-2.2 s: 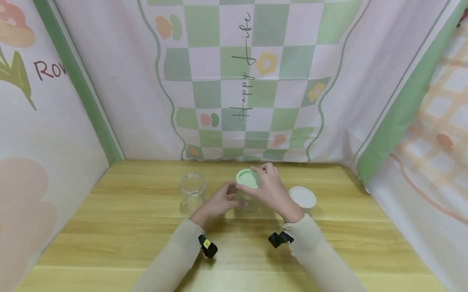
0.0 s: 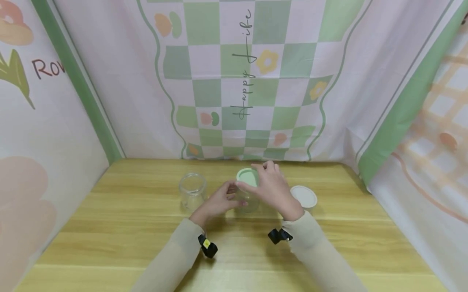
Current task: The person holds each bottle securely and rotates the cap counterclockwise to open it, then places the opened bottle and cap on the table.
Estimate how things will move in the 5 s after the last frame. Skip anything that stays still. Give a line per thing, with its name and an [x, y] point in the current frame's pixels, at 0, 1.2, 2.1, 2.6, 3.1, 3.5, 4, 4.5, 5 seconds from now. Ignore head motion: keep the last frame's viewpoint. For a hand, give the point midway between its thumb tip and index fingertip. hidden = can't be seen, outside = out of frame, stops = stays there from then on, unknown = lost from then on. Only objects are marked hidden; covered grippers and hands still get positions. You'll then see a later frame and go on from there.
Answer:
green screw lid: [248, 178] [250, 180] [248, 178] [248, 178] [250, 172] [253, 172] [257, 180] [258, 194] [255, 221]
right hand: [254, 175] [257, 178] [251, 176] [251, 177] [251, 170] [255, 169] [260, 179] [263, 192] [263, 218]

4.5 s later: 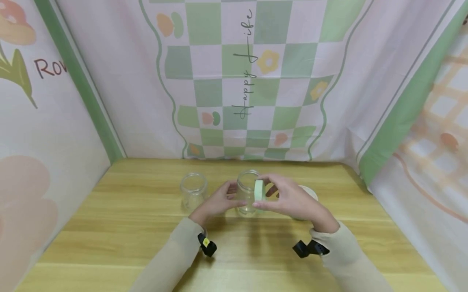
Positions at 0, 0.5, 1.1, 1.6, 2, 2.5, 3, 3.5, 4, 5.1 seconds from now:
green screw lid: [260, 193] [255, 221] [250, 231] [249, 232] [250, 232] [245, 231] stops
left hand: [253, 192] [253, 191] [253, 191] [253, 191] [253, 191] [252, 191] [251, 189] [267, 189] [293, 203] [306, 205]
right hand: [264, 191] [264, 217] [259, 228] [258, 235] [258, 233] [259, 230] [263, 219] [273, 208] [297, 198] [307, 191]

